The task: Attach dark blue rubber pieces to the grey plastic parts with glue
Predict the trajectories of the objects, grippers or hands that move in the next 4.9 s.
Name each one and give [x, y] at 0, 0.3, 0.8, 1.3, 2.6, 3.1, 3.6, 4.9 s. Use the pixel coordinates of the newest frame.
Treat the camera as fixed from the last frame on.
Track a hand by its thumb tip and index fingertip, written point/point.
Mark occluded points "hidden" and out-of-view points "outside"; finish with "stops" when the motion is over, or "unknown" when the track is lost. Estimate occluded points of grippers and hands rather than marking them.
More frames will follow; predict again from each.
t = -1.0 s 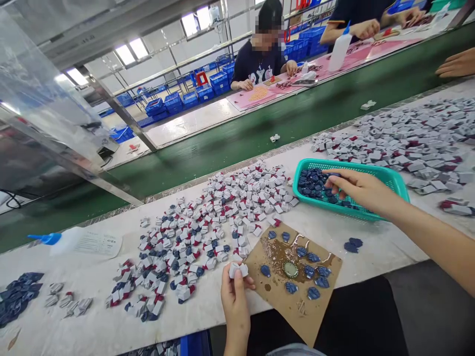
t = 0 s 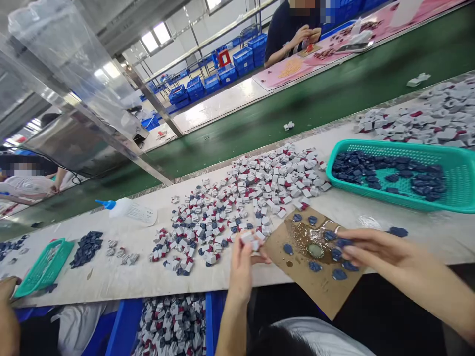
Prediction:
grey plastic part: [252, 240] [287, 247] [278, 244] [282, 243] [286, 245] [300, 258] [291, 256] [287, 235]
dark blue rubber piece: [344, 243] [328, 244] [316, 250] [319, 246] [309, 249] [309, 256] [305, 257] [298, 244]
left hand: [251, 243]/[254, 238] [293, 250]/[294, 238] [276, 239]/[284, 237] [276, 236]/[288, 237] [287, 251]/[274, 239] [302, 265]/[293, 262] [292, 256]/[298, 242] [277, 225]/[291, 237]
right hand: [343, 255]/[333, 242] [329, 248]/[321, 239] [321, 253]/[324, 260] [318, 248]/[318, 243] [311, 253]/[311, 249] [308, 258]/[312, 262] [309, 265]/[309, 263] [280, 181]/[259, 213]

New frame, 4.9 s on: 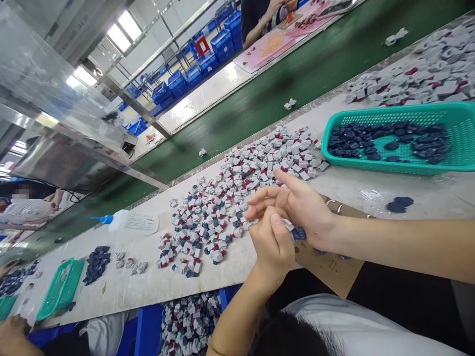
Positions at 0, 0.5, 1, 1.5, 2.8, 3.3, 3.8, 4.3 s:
dark blue rubber piece: [298, 233] [264, 224] hidden hidden hidden hidden hidden hidden
grey plastic part: [203, 152] [203, 152] [203, 152] [172, 153] [294, 252] [287, 246] [288, 246] [303, 255]
dark blue rubber piece: hidden hidden hidden hidden [343, 236] [319, 230] [318, 238] [316, 249]
left hand: [274, 216]/[291, 225] [248, 210]/[259, 218] [187, 166]/[182, 164] [177, 164]/[176, 169] [303, 255]/[298, 246] [293, 248]/[291, 243] [293, 251]/[288, 244] [310, 263]/[299, 250]
right hand: [271, 169]/[254, 206] [240, 174]/[241, 203] unknown

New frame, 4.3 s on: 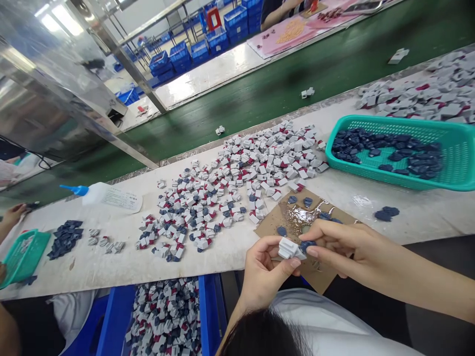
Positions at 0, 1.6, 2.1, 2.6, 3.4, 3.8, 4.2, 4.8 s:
grey plastic part: [291, 250] [277, 254] hidden hidden hidden hidden hidden hidden
dark blue rubber piece: [307, 246] [288, 264] hidden hidden hidden hidden hidden hidden
grey plastic part: [220, 131] [220, 131] [220, 131] [230, 159] [249, 214] [289, 241] [283, 243] [294, 242]
dark blue rubber piece: hidden hidden hidden hidden [377, 179] [306, 228] [307, 233] [309, 243]
right hand: [306, 253]/[303, 253] [265, 198]/[257, 234] [297, 153]/[277, 167] unknown

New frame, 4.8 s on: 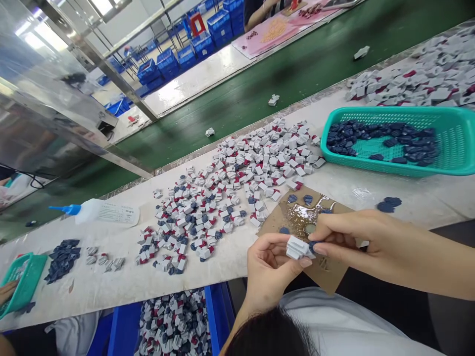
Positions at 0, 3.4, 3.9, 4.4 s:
grey plastic part: [299, 249] [176, 195] hidden hidden
dark blue rubber piece: [315, 246] [174, 200] hidden hidden
left hand: [316, 262]/[295, 243] [182, 192]/[178, 189] [172, 198]/[168, 197] [234, 221]/[252, 232]

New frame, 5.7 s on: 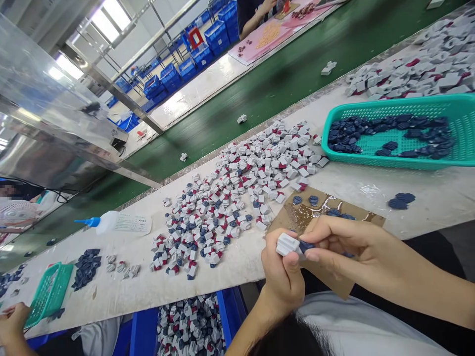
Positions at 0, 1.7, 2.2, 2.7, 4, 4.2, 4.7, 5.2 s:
grey plastic part: [183, 156] hidden [164, 157] [232, 223] [290, 260] [293, 263] [302, 269] [313, 275]
dark blue rubber piece: hidden hidden hidden hidden [314, 253] [316, 255] [321, 262] [333, 275]

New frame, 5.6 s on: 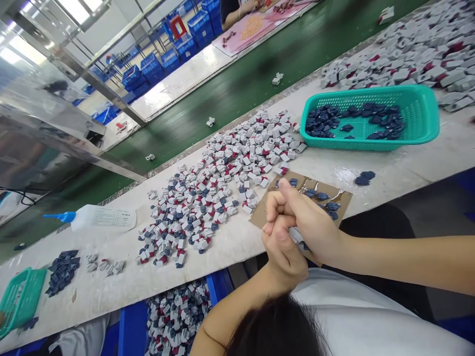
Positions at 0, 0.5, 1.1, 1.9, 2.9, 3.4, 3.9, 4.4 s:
grey plastic part: [295, 235] [251, 238] hidden hidden hidden hidden hidden hidden
dark blue rubber piece: [307, 247] [267, 245] hidden hidden hidden hidden hidden hidden
grey plastic part: [150, 157] [150, 157] [150, 157] [150, 157] [131, 181] [128, 187] [90, 265] [142, 296]
bunch of grey, red and blue assembled parts: [172, 249] [172, 249] [177, 244] [161, 324] hidden hidden hidden hidden
left hand: [283, 233]/[310, 222] [222, 220]/[259, 230] [201, 231]/[196, 226] [165, 319]/[163, 310] [125, 184]/[122, 181] [117, 186]/[113, 184] [73, 269]/[68, 273] [121, 299]/[118, 306]
right hand: [283, 178]/[273, 222] [226, 172]/[223, 215] [217, 241]/[210, 215] [203, 289]/[188, 268] unknown

